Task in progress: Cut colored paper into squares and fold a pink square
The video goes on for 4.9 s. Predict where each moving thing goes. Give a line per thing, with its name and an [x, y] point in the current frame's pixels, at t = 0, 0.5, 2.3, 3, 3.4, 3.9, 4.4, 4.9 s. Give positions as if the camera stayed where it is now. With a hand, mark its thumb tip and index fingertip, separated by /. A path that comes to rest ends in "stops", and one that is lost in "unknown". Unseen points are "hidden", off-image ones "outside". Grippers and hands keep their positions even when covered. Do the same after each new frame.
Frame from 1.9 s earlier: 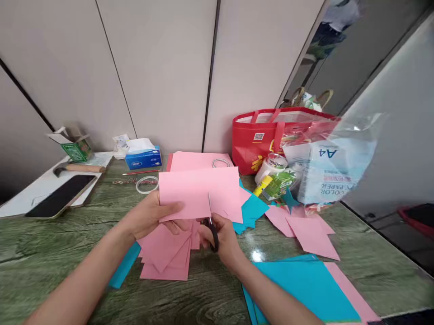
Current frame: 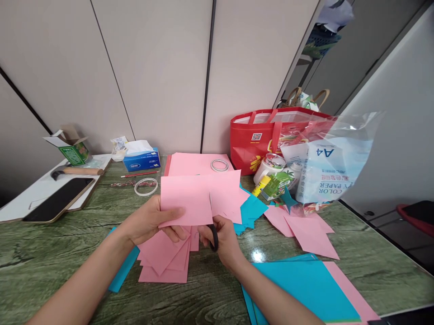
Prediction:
black-handled scissors: [212, 226] [213, 226] [227, 213] [233, 213] [233, 213] [212, 221] [224, 212] [233, 210]
pink paper sheet: [188, 200] [188, 200] [196, 208] [185, 208] [187, 193] [165, 176] [181, 190] [202, 220]
right hand: [196, 226]/[203, 229] [197, 226]/[205, 232] [211, 212]/[214, 205] [222, 206]/[227, 204] [222, 205]/[229, 204] [200, 226]/[201, 211] [214, 211]/[216, 202] [221, 207]/[226, 202]

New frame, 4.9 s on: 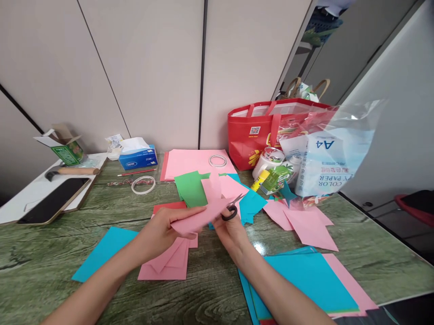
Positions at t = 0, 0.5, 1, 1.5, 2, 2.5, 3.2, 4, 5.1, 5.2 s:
black-handled scissors: [231, 207] [229, 208] [222, 205] [200, 226] [203, 223] [204, 223] [203, 221] stops
pink paper sheet: [199, 218] [196, 230] [159, 181] [162, 182] [170, 189] [170, 189] [170, 188] [172, 191] [173, 193] [174, 194]
left hand: [197, 226]/[206, 210] [184, 222]/[200, 212] [162, 192]/[171, 181] [169, 200]/[176, 184] [175, 205]/[183, 195] [174, 206]/[184, 195] [175, 206]/[183, 196] [176, 208]/[186, 198] [178, 209]/[185, 199] [179, 210]/[185, 201]
right hand: [218, 204]/[224, 198] [222, 199]/[227, 197] [217, 203]/[213, 196] [189, 241]/[185, 220] [191, 237]/[189, 217] [190, 236]/[189, 218] [190, 233]/[190, 221] [191, 235]/[190, 218] [190, 232]/[193, 222] [191, 234]/[196, 224]

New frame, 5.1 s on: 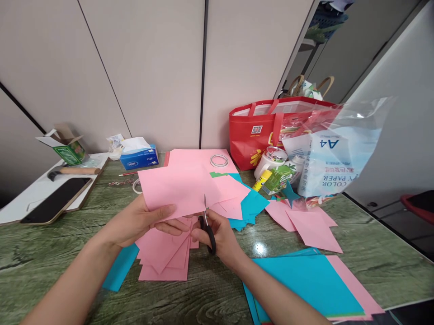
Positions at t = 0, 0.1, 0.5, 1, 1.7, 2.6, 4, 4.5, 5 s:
black-handled scissors: [206, 221] [208, 221] [208, 221] [209, 220] [209, 220] [206, 222] [240, 203] [230, 206] [230, 205]
pink paper sheet: [174, 193] [175, 194] [175, 193] [175, 191] [179, 193] [178, 191] [146, 176] [201, 198] [219, 191]
pink paper sheet: [161, 248] [161, 248] [161, 248] [161, 248] [161, 248] [161, 248] [161, 248] [161, 248] [166, 239]
small pink paper piece: hidden hidden hidden hidden hidden [225, 190] [219, 194] [209, 223] [209, 223]
left hand: [179, 210]/[186, 199] [179, 210]/[186, 201] [180, 212]/[185, 204] [179, 211]/[186, 204] [181, 213]/[189, 206] [179, 210]/[186, 208] [153, 189]/[153, 203] [185, 222]/[183, 216] [154, 239]/[175, 222]
right hand: [191, 233]/[194, 223] [191, 235]/[196, 225] [192, 231]/[197, 224] [193, 228]/[194, 223] [195, 228]/[201, 226] [191, 236]/[195, 224] [229, 196]/[236, 189] [216, 202]/[223, 195] [216, 203]/[221, 196]

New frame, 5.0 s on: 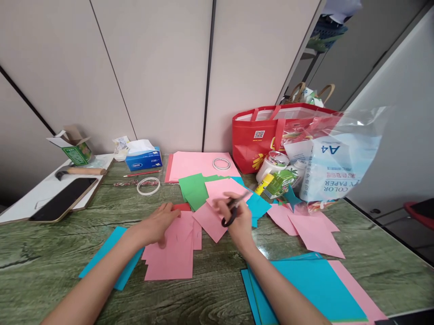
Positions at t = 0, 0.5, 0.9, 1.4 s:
black-handled scissors: [234, 207] [216, 216] [226, 212] [218, 221]
pink paper sheet: [171, 239] [172, 228] [196, 203] [189, 214]
left hand: [159, 240]/[179, 223] [173, 207]/[168, 211] [174, 188]/[177, 189] [175, 188]/[182, 195]
right hand: [220, 204]/[224, 198] [200, 229]/[203, 213] [207, 215]/[217, 207] [205, 221]/[209, 215]

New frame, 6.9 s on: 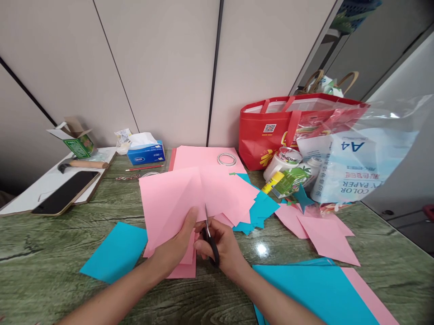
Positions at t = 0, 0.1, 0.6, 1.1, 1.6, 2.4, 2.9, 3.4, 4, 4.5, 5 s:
black-handled scissors: [209, 237] [209, 236] [210, 235] [211, 234] [212, 236] [213, 236] [213, 236] [215, 237] [215, 236] [213, 235] [236, 220]
pink paper sheet: [175, 206] [175, 205] [178, 211] [177, 211] [180, 212] [181, 213] [181, 214] [183, 216] [184, 217] [181, 213] [161, 173]
left hand: [194, 210]/[190, 212] [194, 209]/[188, 211] [196, 212]/[193, 210] [196, 212]/[194, 211] [197, 214]/[201, 214] [201, 216]/[209, 224] [202, 217]/[211, 234] [207, 222]/[218, 256] [208, 222]/[217, 260] [199, 214]/[201, 227] [174, 194]/[172, 187]
right hand: [192, 250]/[198, 235] [192, 248]/[198, 234] [193, 248]/[200, 231] [192, 248]/[202, 235] [192, 246]/[202, 233] [193, 243]/[203, 230] [193, 241]/[203, 232] [193, 239]/[205, 243] [193, 239]/[204, 246] [194, 245]/[197, 232] [220, 218]/[225, 206]

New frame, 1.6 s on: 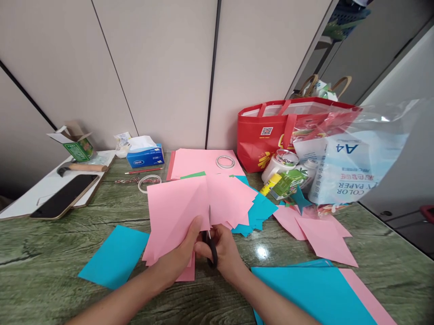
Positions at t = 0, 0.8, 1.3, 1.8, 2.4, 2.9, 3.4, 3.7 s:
black-handled scissors: [210, 237] [211, 237] [212, 238] [214, 238] [213, 238] [212, 236] [234, 221] [224, 220]
pink paper sheet: [178, 214] [179, 215] [180, 216] [182, 218] [182, 219] [180, 215] [160, 175] [186, 211]
left hand: [196, 216]/[200, 216] [199, 217]/[207, 226] [201, 219]/[210, 235] [206, 223]/[216, 257] [206, 223]/[215, 261] [197, 215]/[200, 229] [173, 196]/[171, 189] [180, 231]/[184, 235]
right hand: [191, 248]/[200, 235] [192, 244]/[202, 231] [191, 242]/[202, 233] [191, 241]/[203, 245] [192, 240]/[203, 248] [193, 246]/[196, 233] [218, 219]/[223, 208] [209, 223]/[210, 210]

